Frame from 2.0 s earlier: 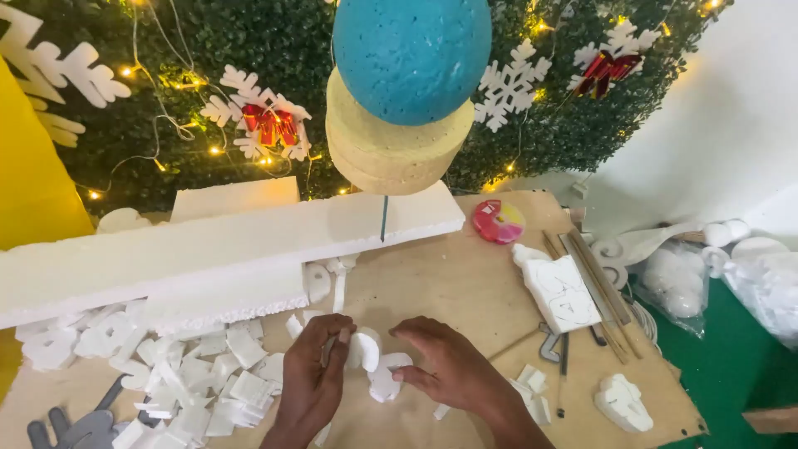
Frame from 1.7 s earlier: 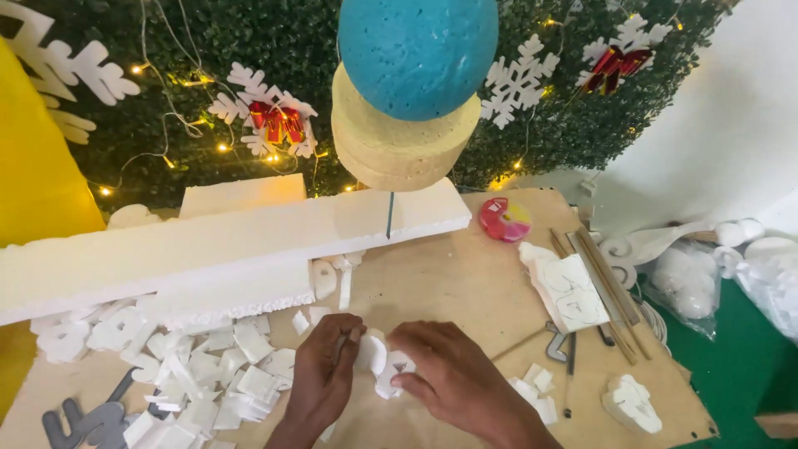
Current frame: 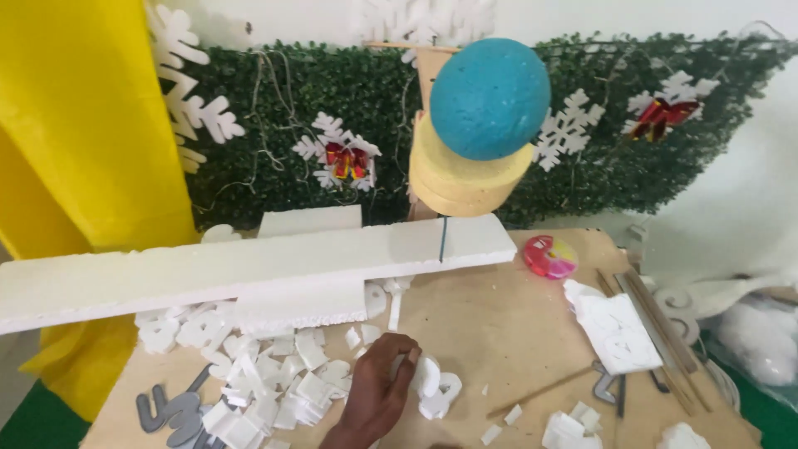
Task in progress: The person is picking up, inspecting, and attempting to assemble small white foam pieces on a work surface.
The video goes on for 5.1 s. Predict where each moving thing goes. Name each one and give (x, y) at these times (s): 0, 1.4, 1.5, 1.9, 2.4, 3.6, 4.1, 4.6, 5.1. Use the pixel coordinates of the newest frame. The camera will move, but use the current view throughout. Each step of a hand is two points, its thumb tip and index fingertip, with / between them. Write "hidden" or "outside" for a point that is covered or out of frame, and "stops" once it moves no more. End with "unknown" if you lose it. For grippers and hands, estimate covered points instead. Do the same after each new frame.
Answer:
white foam block with pen outlines: (616, 331) (616, 331) (616, 331) (616, 331) (616, 331) (611, 326) (621, 322) (477, 379) (441, 361)
curved white foam offcut: (425, 375) (424, 404) (425, 405) (465, 378) (583, 370) (588, 390) stops
white foam cutout shaped like a 3: (440, 395) (445, 404) (444, 406) (489, 383) (600, 387) (545, 333) stops
right hand: outside (438, 425)/(437, 379) (438, 428)/(437, 382) (482, 404)/(480, 352) (581, 390)/(599, 353) (603, 356)/(649, 329) (618, 368)/(654, 323) (508, 421)/(496, 364) (477, 390)/(464, 340)

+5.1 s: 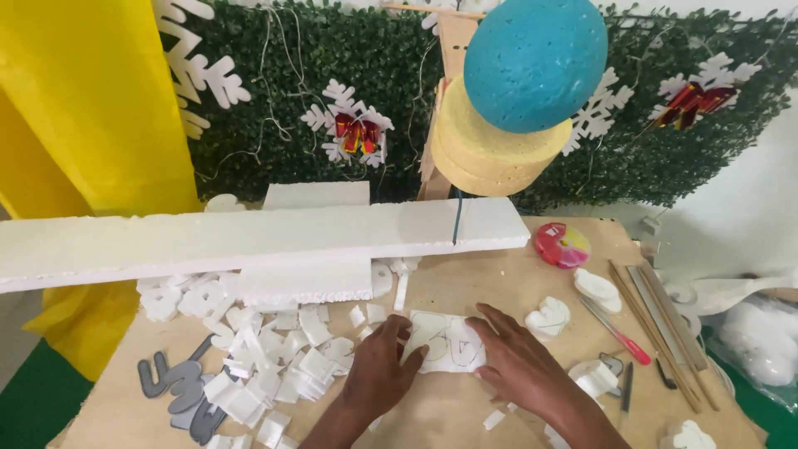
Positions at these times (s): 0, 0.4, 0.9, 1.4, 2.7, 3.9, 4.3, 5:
white foam block with pen outlines: (445, 343) (443, 336) (442, 330) (442, 337) (453, 363) stops
left hand: (424, 349)/(409, 332) (425, 352)/(407, 335) (427, 356)/(410, 335) (429, 364)/(408, 317) (418, 352)/(410, 330) stops
right hand: (480, 373)/(469, 323) (474, 361)/(469, 325) (473, 357)/(467, 324) (466, 360)/(465, 325) (521, 370)/(517, 327) (751, 420)/(758, 434) (756, 418)/(763, 430) (747, 409)/(742, 435)

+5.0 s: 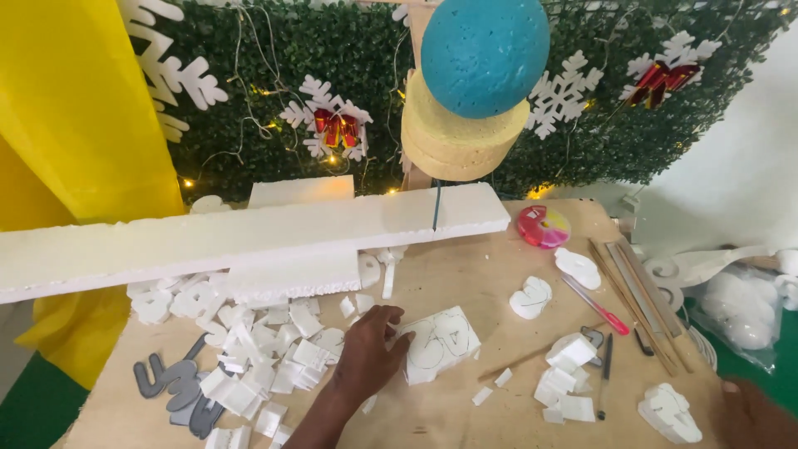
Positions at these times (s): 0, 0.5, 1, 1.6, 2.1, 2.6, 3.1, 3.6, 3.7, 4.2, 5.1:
white foam block with pen outlines: (439, 343) (435, 344) (426, 340) (429, 314) (428, 315) (426, 308) stops
left hand: (408, 338)/(401, 321) (411, 344)/(400, 321) (400, 331)/(393, 309) (400, 320)/(392, 296) (409, 309)/(391, 288) (394, 317)/(378, 301) (384, 318)/(366, 337) (394, 333)/(384, 318) (390, 333)/(378, 326) (397, 336)/(390, 315) (399, 339)/(396, 324)
right hand: (718, 372)/(716, 398) (548, 348)/(546, 312) (448, 363)/(442, 308) (454, 335)/(451, 293) (451, 335)/(448, 295) (444, 330)/(448, 295) stops

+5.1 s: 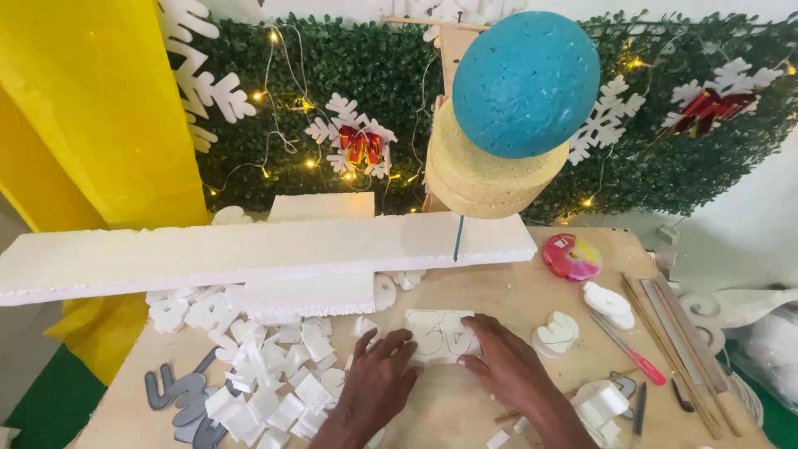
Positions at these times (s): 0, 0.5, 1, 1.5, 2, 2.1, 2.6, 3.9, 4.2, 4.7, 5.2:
right hand: (463, 360)/(465, 322) (464, 357)/(466, 322) (463, 356)/(465, 321) (463, 356)/(465, 321) (462, 359)/(465, 324) (463, 357)/(465, 322) (462, 358)/(464, 322) (547, 336)/(547, 303) (757, 371)/(765, 357) outside/(777, 448) outside

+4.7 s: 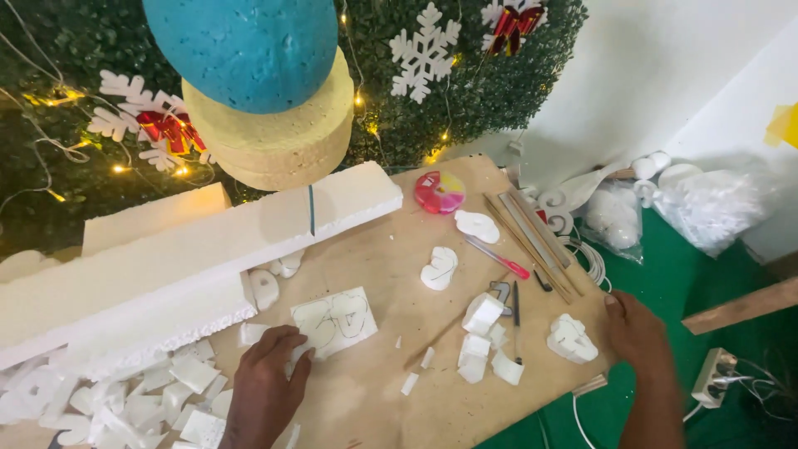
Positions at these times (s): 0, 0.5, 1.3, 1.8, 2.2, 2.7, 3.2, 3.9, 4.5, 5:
left hand: (307, 353)/(303, 338) (312, 351)/(306, 337) (318, 346)/(305, 330) (318, 341)/(305, 327) stops
right hand: (611, 298)/(610, 295) (623, 298)/(628, 306) (374, 342)/(364, 305) stops

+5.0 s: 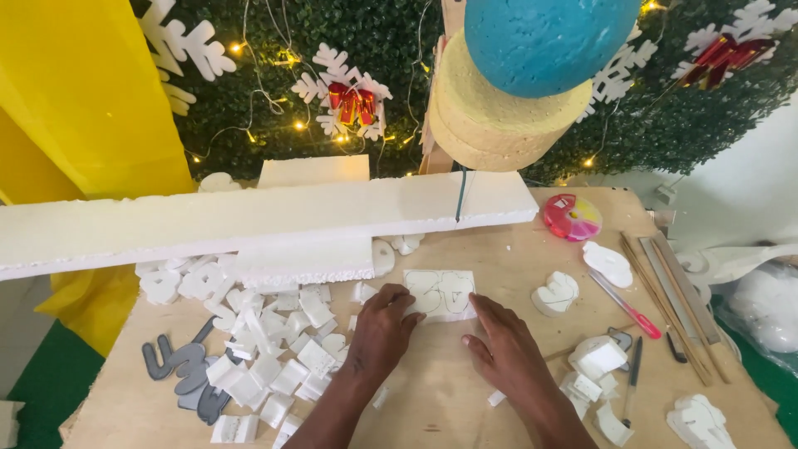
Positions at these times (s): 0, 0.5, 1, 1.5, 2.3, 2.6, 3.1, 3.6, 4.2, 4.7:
right hand: (468, 338)/(472, 297) (468, 338)/(472, 297) (469, 340)/(473, 296) (471, 341)/(473, 298) (481, 307)/(485, 269) (467, 304)/(471, 271) (467, 314)/(464, 290) stops

